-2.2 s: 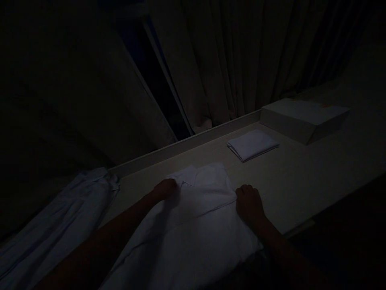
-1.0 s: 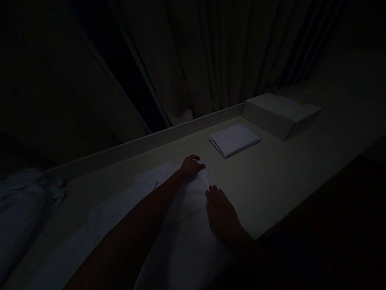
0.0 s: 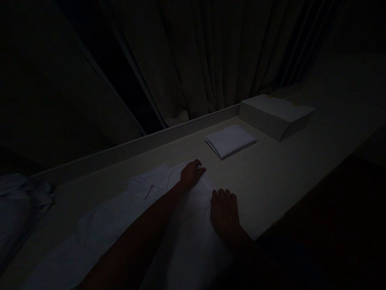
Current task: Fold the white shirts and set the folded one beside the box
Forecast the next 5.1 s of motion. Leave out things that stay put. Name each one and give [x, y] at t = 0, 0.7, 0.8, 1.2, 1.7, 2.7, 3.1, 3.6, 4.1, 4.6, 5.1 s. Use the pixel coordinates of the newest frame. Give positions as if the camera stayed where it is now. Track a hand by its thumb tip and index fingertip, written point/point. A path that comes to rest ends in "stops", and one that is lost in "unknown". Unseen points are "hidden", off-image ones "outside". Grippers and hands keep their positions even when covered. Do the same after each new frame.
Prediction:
white collared shirt: [166, 230] [166, 227] [167, 227] [153, 221] [150, 228] [155, 256] [153, 259] [151, 259] [156, 253] [154, 255] [149, 259]
left hand: [204, 169]/[202, 165] [201, 161]/[200, 155] [200, 162]/[200, 157] [210, 191]/[212, 181] unknown
right hand: [215, 200]/[214, 192] [207, 204]/[208, 189] [206, 203]/[211, 188] [210, 201]/[215, 188] [226, 208]/[221, 198] [212, 209]/[209, 197] [212, 209]/[209, 198] [186, 197]/[181, 188] [183, 179]/[184, 176] [187, 176]/[187, 174] [182, 186]/[182, 174]

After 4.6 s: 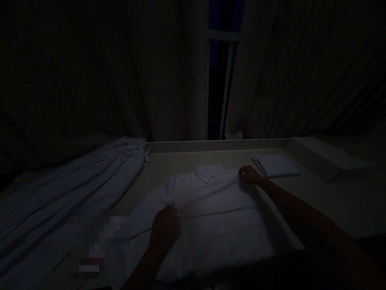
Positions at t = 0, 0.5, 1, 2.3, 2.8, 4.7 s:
white collared shirt: [212, 219] [211, 219] [211, 218] [214, 223] [217, 223] [215, 234]
left hand: [177, 218]/[178, 211] [179, 218]/[181, 205] [186, 219]/[183, 205] [147, 233]/[141, 220] [123, 253]/[101, 246] [162, 186]/[170, 168]
right hand: [242, 177]/[240, 175] [238, 182]/[237, 174] [238, 191]/[247, 182] [187, 212]/[186, 200] unknown

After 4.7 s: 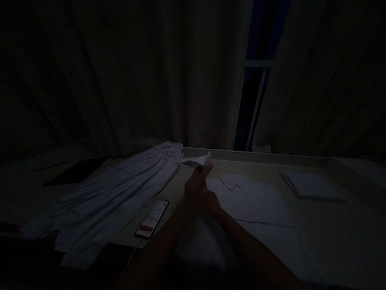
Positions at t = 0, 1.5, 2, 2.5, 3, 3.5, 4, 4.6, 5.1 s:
white collared shirt: [244, 224] [241, 224] [240, 223] [238, 224] [238, 224] [236, 225] [238, 225] [237, 224] [234, 222]
left hand: [204, 179]/[211, 167] [215, 222]/[208, 214] [211, 222]/[204, 216] [199, 214]/[197, 204] [192, 216]/[192, 209] [190, 214]/[192, 214] [196, 211]/[192, 215] [192, 212]/[191, 211] [188, 213]/[189, 212]

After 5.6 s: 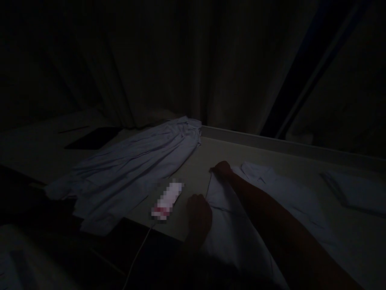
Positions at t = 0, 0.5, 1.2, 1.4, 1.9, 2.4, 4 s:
left hand: [204, 202]/[205, 203] [207, 200]/[205, 202] [214, 202]/[213, 193] [218, 202]/[213, 193] [222, 201]/[216, 189] [223, 200]/[213, 189] [218, 159]/[214, 155]

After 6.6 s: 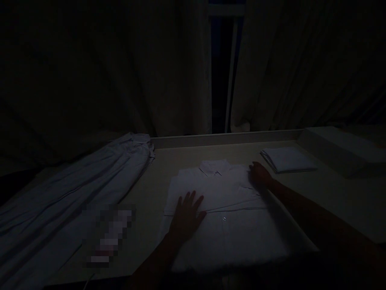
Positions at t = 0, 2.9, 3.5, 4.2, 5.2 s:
left hand: [204, 213]/[204, 197] [178, 176]/[174, 178] [177, 177]/[177, 177] unknown
right hand: [250, 167]/[252, 165] [244, 186]/[250, 177] stops

